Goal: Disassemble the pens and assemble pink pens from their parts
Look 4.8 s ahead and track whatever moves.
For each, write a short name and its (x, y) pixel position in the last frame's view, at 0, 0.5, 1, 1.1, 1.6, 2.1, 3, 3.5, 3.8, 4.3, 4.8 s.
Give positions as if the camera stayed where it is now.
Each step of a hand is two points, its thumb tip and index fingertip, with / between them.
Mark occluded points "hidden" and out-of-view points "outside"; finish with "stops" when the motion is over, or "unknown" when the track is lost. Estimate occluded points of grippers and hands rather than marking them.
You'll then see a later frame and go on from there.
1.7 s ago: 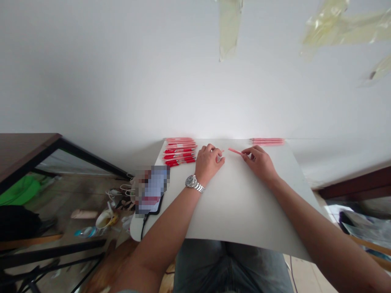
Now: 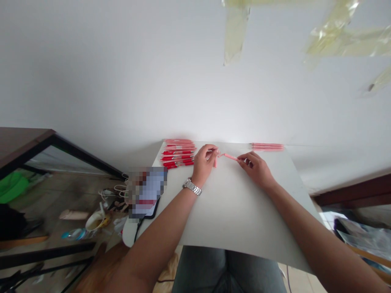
pink pen barrel: (233, 158) (234, 157) (234, 157) (234, 157) (235, 156) (239, 154) (246, 151) (244, 153) stops
left hand: (218, 150)/(217, 150) (223, 153)/(221, 153) (224, 154)/(224, 154) (224, 154)/(224, 154) (224, 154)/(225, 152) (217, 150)/(218, 149) (213, 156)/(214, 153) (214, 156)/(214, 154) (215, 156)/(215, 154) (214, 156)/(214, 156) (212, 151)/(214, 148)

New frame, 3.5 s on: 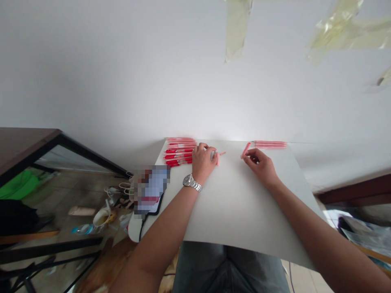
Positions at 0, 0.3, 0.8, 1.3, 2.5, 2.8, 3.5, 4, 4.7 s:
pink pen barrel: (246, 151) (245, 150) (245, 151) (244, 151) (235, 156) stops
left hand: (216, 154)/(216, 152) (217, 154)/(216, 152) (216, 154)/(215, 154) (214, 149)/(216, 146) (221, 149)/(219, 148) (216, 147)/(215, 147) (215, 153)/(215, 154) (225, 156)/(224, 153) (214, 176)/(213, 170)

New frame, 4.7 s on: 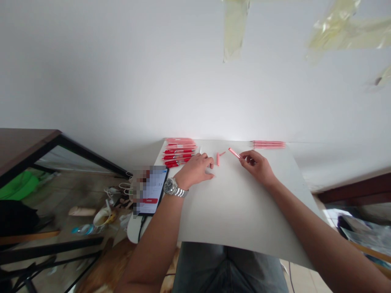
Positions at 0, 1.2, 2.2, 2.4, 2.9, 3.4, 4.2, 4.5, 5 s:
left hand: (213, 177)/(213, 170) (215, 156)/(211, 159) (217, 153)/(217, 152) (223, 154)/(221, 152) (224, 151)/(224, 152) (218, 148)/(219, 149) (219, 149)/(221, 147) (221, 149)/(220, 146) (225, 152)/(224, 152)

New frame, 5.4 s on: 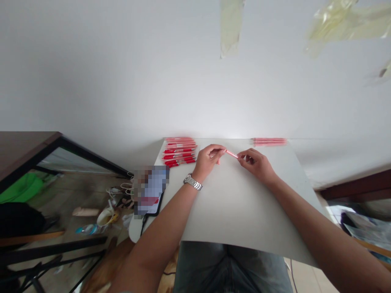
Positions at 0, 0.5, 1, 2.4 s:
pink pen barrel: (233, 155) (234, 153) (244, 147) (247, 150)
left hand: (226, 151)/(226, 151) (226, 152)/(227, 149) (222, 148)/(224, 148) (203, 151)/(202, 151)
right hand: (240, 160)/(238, 158) (240, 159)/(238, 157) (243, 155)/(244, 153) (245, 154)/(247, 153)

